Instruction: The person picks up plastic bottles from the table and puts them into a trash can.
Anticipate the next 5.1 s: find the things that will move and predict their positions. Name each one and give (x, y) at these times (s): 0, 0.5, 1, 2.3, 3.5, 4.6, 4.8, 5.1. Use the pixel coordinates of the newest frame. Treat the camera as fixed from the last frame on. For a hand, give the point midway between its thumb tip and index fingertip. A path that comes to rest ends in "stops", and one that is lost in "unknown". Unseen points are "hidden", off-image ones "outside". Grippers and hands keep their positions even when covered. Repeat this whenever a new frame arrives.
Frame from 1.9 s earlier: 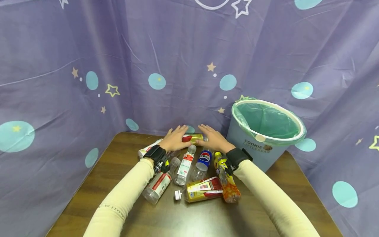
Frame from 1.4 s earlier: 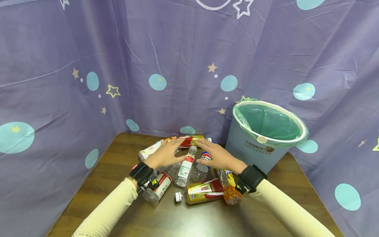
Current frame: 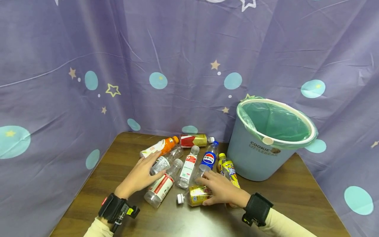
gold and red label bottle with white cap: (200, 195) (200, 196) (200, 198) (205, 180) (258, 92) (270, 116) (268, 118) (265, 120)
left hand: (166, 162) (165, 163) (164, 164) (162, 168) (159, 169) (156, 173) stops
right hand: (203, 194) (202, 198) (201, 200) (207, 183) (256, 97) (272, 119) (273, 125) (271, 127)

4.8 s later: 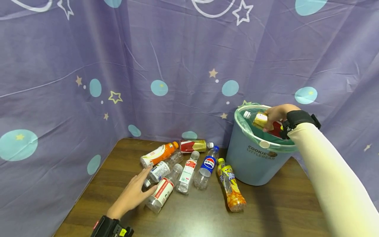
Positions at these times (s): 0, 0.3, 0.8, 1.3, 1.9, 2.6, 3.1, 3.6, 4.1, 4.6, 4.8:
yellow iced tea bottle: (230, 185) (230, 185) (230, 185) (230, 185) (230, 185) (230, 185) (230, 185) (230, 185) (234, 179) stops
left hand: (157, 177) (157, 178) (157, 179) (158, 178) (161, 173) (163, 168) (164, 168) (165, 170) stops
right hand: (269, 129) (267, 131) (263, 128) (262, 127) (250, 118) (232, 137) (232, 164) (234, 175) (233, 182) stops

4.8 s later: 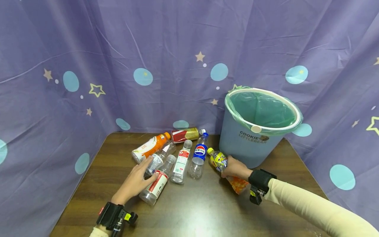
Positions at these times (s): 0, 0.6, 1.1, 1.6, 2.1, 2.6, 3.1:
yellow iced tea bottle: (227, 170) (229, 171) (234, 173) (237, 158) (249, 109) (269, 75) (266, 81)
left hand: (158, 167) (158, 167) (156, 166) (154, 166) (153, 166) stops
right hand: (229, 171) (234, 173) (238, 176) (239, 163) (245, 113) (264, 80) (263, 85)

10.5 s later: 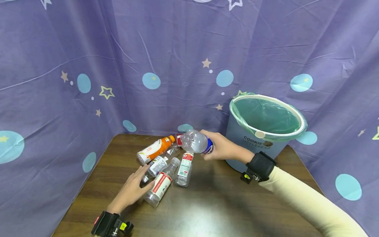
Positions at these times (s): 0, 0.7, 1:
Pepsi bottle: (203, 144) (221, 103) (232, 88)
right hand: (203, 149) (218, 108) (228, 93)

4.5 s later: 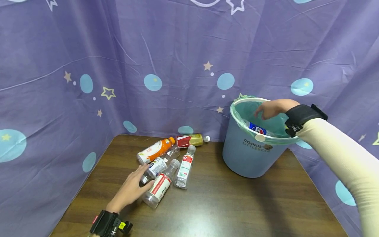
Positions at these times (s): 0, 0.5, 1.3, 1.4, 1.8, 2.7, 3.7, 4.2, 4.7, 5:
wide clear bottle with red-striped white label: (162, 184) (162, 184) (162, 184) (162, 184) (162, 183) (161, 179) (159, 177) (160, 167) (179, 161) (186, 161)
left hand: (155, 174) (155, 172) (165, 171) (165, 172) (166, 177) (163, 182) (162, 180) (163, 170) (182, 162) (191, 161)
right hand: (264, 117) (249, 103) (236, 127) (236, 132) (235, 144) (229, 160) (227, 166) (226, 164) (213, 152) (205, 154)

